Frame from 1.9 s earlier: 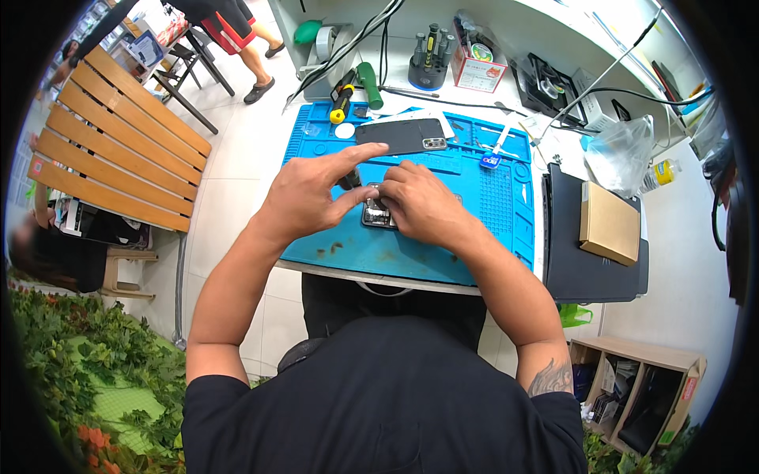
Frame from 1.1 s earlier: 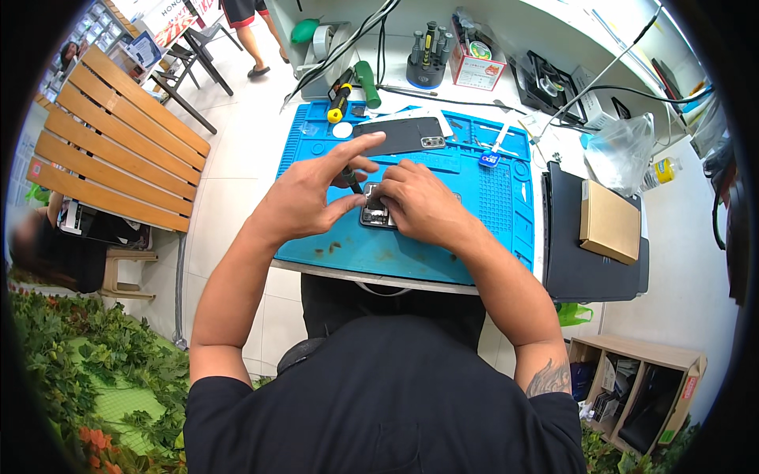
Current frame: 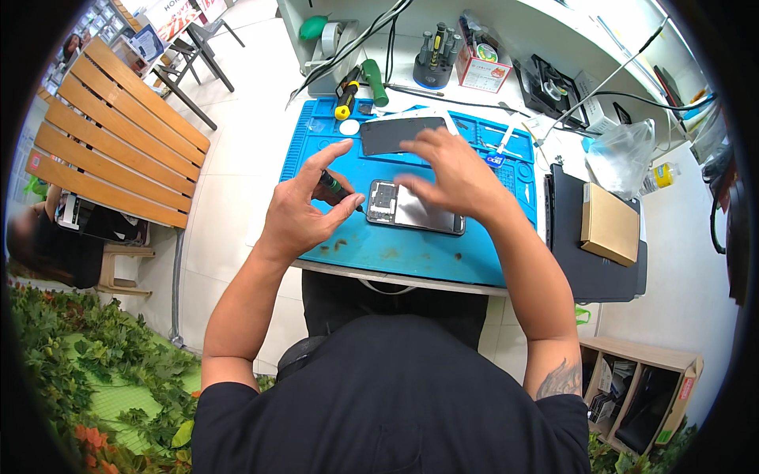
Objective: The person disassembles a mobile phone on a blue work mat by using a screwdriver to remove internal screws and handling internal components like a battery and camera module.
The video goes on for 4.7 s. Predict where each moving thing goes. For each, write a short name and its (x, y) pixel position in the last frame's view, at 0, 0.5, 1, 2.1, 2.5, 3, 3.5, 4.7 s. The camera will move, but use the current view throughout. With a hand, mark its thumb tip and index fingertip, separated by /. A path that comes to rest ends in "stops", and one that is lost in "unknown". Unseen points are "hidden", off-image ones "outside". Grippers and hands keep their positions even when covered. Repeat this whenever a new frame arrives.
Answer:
black and green precision screwdriver: (336, 188) (343, 189) (355, 189) (389, 194) (389, 192) (386, 190) (376, 192) (378, 199)
opened smartphone: (414, 209) (419, 203) (422, 203) (427, 202) (430, 203) (433, 203) (433, 203) (419, 212)
left hand: (357, 201)/(345, 141) (367, 204)/(357, 144) (377, 205)/(373, 146) (402, 214)/(428, 176) (395, 209)/(428, 169) (402, 214)/(421, 179) (380, 204)/(408, 169) (390, 218)/(414, 157)
right hand: (403, 183)/(405, 147) (416, 231)/(417, 184) (415, 234)/(416, 187) (414, 232)/(415, 187) (414, 232)/(416, 187) (414, 233)/(415, 188) (414, 232)/(415, 187) (402, 232)/(400, 207)

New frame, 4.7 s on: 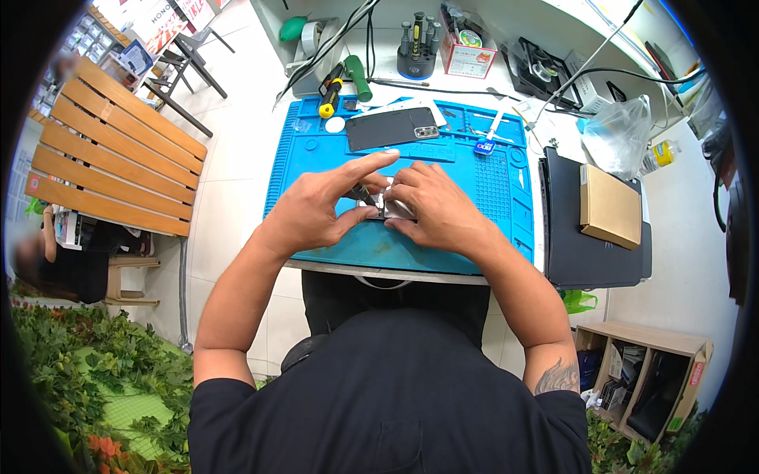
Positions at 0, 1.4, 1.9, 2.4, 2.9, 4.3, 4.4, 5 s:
black and green precision screwdriver: (362, 194) (350, 171) (350, 169) (353, 166) (372, 171) (364, 169) stops
left hand: (377, 213)/(394, 149) (372, 184)/(361, 126) (373, 184)/(364, 127) (377, 178)/(370, 125) (383, 187)/(408, 141) (380, 183)/(404, 140) (379, 182)/(403, 139) (373, 187)/(395, 130)
right hand: (393, 226)/(390, 201) (401, 222)/(400, 181) (399, 222)/(400, 181) (399, 222)/(400, 181) (400, 222)/(399, 183) (401, 203)/(399, 183) (402, 200)/(399, 183) (401, 193)/(393, 184)

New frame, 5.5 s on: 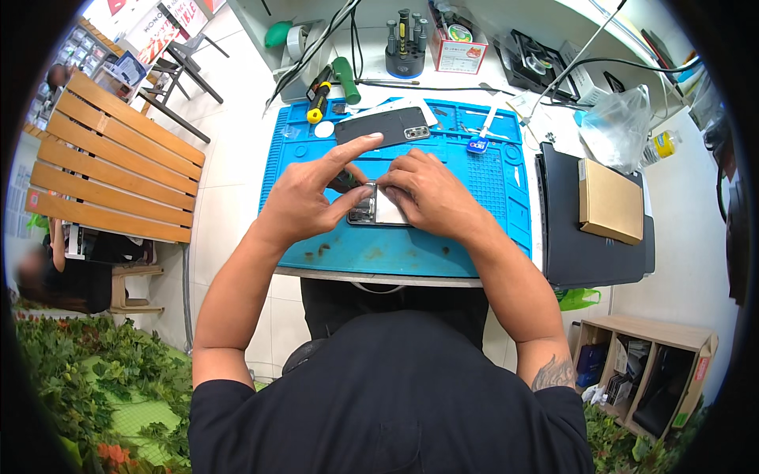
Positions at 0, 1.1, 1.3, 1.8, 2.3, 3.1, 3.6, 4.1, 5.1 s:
black and green precision screwdriver: (349, 179) (321, 170) (331, 164) (345, 156) (356, 152) (365, 158) (369, 153) (362, 155) (362, 151)
left hand: (366, 197)/(378, 132) (348, 178)/(324, 121) (357, 172)/(337, 117) (361, 174)/(370, 118) (363, 170)/(386, 123) (379, 172)/(399, 130) (384, 166)/(395, 138) (376, 157)/(389, 124) (384, 161)/(393, 129)
right hand: (392, 195)/(383, 186) (393, 134)/(389, 125) (394, 175)/(393, 168) (395, 186)/(394, 180) (395, 187)/(395, 182) (390, 190)/(392, 181) (376, 188)/(378, 177) (377, 188)/(382, 180) (442, 206)/(459, 172)

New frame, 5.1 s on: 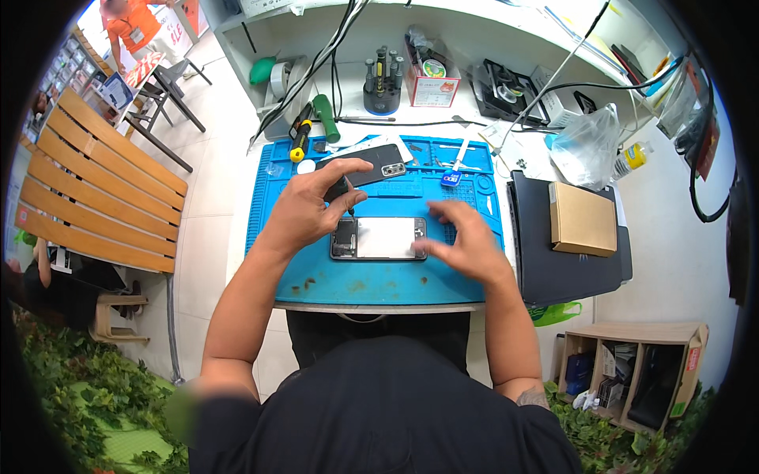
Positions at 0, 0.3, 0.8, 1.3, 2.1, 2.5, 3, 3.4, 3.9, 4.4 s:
small blue glue bottle with white nozzle: (452, 177) (453, 176) (465, 129) stops
left hand: (362, 200)/(370, 169) (365, 195)/(368, 166) (362, 194)/(364, 161) (357, 208)/(372, 162) (349, 208)/(365, 166) (347, 207)/(363, 163) (345, 212)/(363, 163) (355, 213)/(367, 159) stops
right hand: (418, 238)/(433, 204) (446, 173)/(463, 186) (463, 124)/(467, 117) (380, 226)/(375, 219) stops

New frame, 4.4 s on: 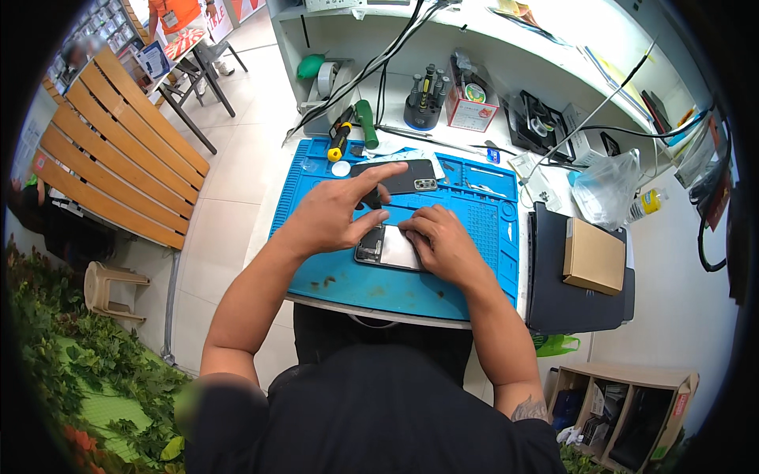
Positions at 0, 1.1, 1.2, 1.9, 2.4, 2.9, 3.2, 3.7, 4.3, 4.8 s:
black and green precision screwdriver: (372, 199) (367, 200) (372, 199) (367, 201) (375, 203) (374, 199) (368, 204) (368, 203) (329, 189) (319, 215)
left hand: (385, 217)/(403, 170) (379, 213)/(393, 165) (381, 214)/(394, 166) (376, 214)/(387, 166) (388, 218)/(413, 169) (379, 217)/(404, 169) (380, 219)/(400, 169) (380, 222)/(390, 162) (354, 196)/(326, 144) (342, 222)/(307, 161)
right hand: (409, 235)/(402, 230) (636, 207)/(639, 173) (657, 215)/(662, 184) (676, 227)/(681, 198) (656, 204)/(653, 170) (402, 227)/(399, 223) (401, 231)/(399, 227) (399, 232)/(398, 228) (399, 191)/(402, 187) (423, 259)/(429, 217)

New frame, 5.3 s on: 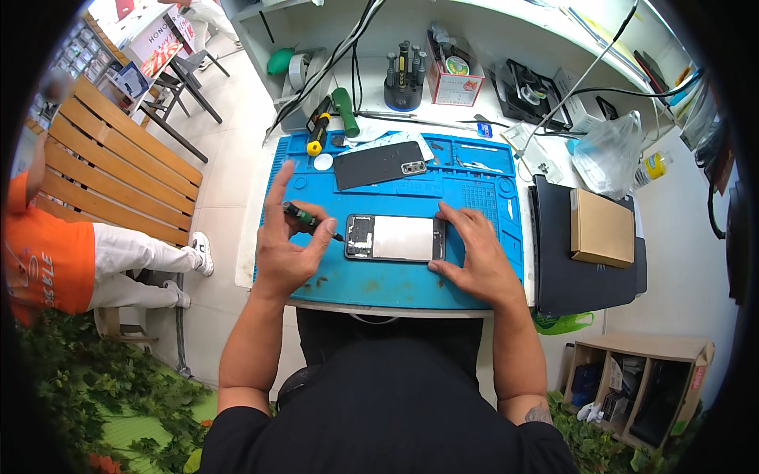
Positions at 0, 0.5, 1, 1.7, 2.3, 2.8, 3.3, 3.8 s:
black and green precision screwdriver: (308, 219) (314, 210) (360, 194) (377, 196) (366, 192) (352, 191) (330, 202) (324, 198)
small silver metal bracket: (361, 244) (361, 244) hidden hidden hidden hidden (361, 239) (369, 217)
left hand: (331, 223)/(288, 163) (333, 210)/(294, 156) (371, 186)/(377, 168) (390, 195)/(398, 179) (380, 189)/(386, 171) (364, 188)/(368, 170) (342, 177)/(345, 160) (332, 175)/(334, 155)
right hand: (434, 267)/(443, 205) (436, 268)/(439, 211) (383, 283)/(381, 253) (372, 281)/(373, 251) (371, 241)/(377, 240) (365, 241)/(375, 240) (364, 242)/(372, 241) (379, 212)/(385, 210)

